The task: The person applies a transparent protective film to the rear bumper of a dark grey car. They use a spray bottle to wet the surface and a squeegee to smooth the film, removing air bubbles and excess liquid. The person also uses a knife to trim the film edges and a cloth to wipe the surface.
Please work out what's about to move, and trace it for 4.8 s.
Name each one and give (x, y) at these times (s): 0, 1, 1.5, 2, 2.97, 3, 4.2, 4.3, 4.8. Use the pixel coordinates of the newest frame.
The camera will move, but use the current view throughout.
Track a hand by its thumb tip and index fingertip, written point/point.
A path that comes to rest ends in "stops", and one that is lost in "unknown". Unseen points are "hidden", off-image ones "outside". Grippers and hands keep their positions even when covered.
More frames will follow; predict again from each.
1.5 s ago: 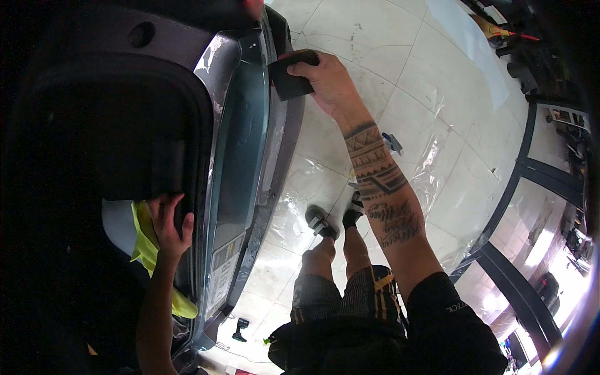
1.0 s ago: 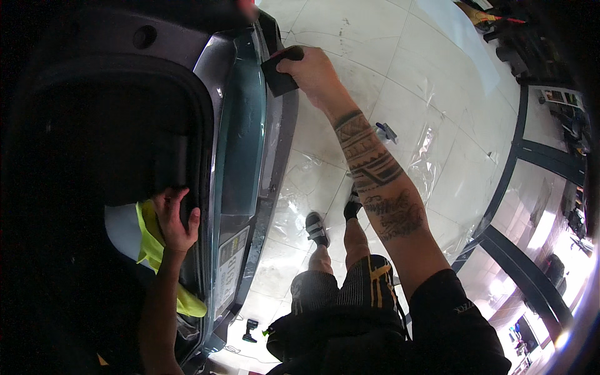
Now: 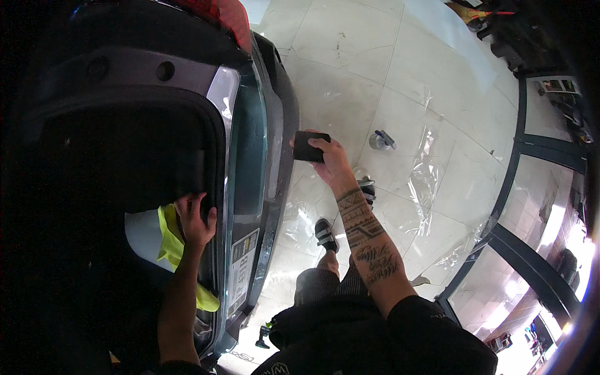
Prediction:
black squeegee: (310, 146) (277, 135) (278, 120) (277, 162) (271, 184) (271, 185) (284, 186) (271, 190) (351, 158)
left hand: (215, 208)/(203, 193) (215, 206)/(203, 190) (216, 204)/(204, 188) (215, 204)/(204, 188) (217, 200)/(206, 184) (217, 200)/(206, 184) (265, 212)/(253, 208) (264, 220)/(252, 214) (260, 332)/(262, 330)
right hand: (308, 132)/(303, 123) (276, 128)/(276, 123) (276, 114)/(282, 115) (279, 151)/(281, 149) (271, 178)/(273, 176) (271, 180)/(274, 178) (284, 187)/(268, 183) (288, 187)/(264, 191) (350, 161)/(345, 154)

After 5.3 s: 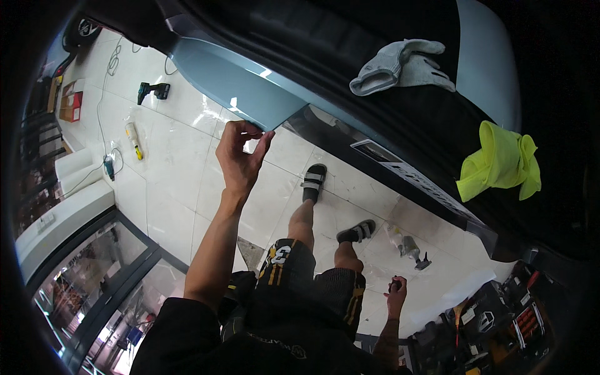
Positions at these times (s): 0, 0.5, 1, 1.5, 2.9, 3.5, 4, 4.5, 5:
black squeegee: (395, 285) (385, 290) (395, 300) (418, 285) (497, 249) (491, 245) (492, 266) (488, 243) (461, 235)
left hand: (271, 134)/(255, 126) (262, 131)/(247, 128) (254, 129)/(248, 127) (252, 134)/(249, 127) (480, 249)/(482, 246) (484, 251)/(484, 245) (483, 248)/(485, 244) (483, 247)/(484, 244) (457, 239)/(466, 233)
right hand: (393, 285)/(394, 279) (384, 288)/(385, 283) (392, 299)/(394, 294) (417, 283)/(419, 278) (497, 264)/(501, 257) (489, 254)/(498, 250) (490, 267)/(498, 261) (490, 260)/(492, 253) (479, 266)/(483, 263)

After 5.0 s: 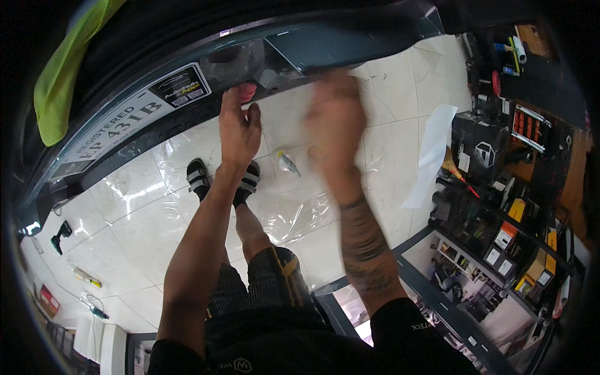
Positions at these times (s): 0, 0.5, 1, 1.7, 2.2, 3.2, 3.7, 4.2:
black squeegee: (244, 99) (188, 143) (169, 174) (98, 118) (64, 84) (64, 84) (57, 88) hidden
slim black knife: hidden hidden hidden hidden hidden hidden (528, 225) (411, 203)
left hand: (254, 108)/(251, 88) (215, 167)/(214, 153) (162, 191)/(172, 156) (121, 298)/(119, 288) (139, 323)/(138, 323) (122, 267)/(128, 264) (64, 73)/(59, 74) (226, 304)/(233, 308)
right hand: (305, 101)/(305, 89) (220, 134)/(222, 116) (184, 230)/(158, 176) (282, 239)/(278, 222) (230, 242)/(228, 226) unknown

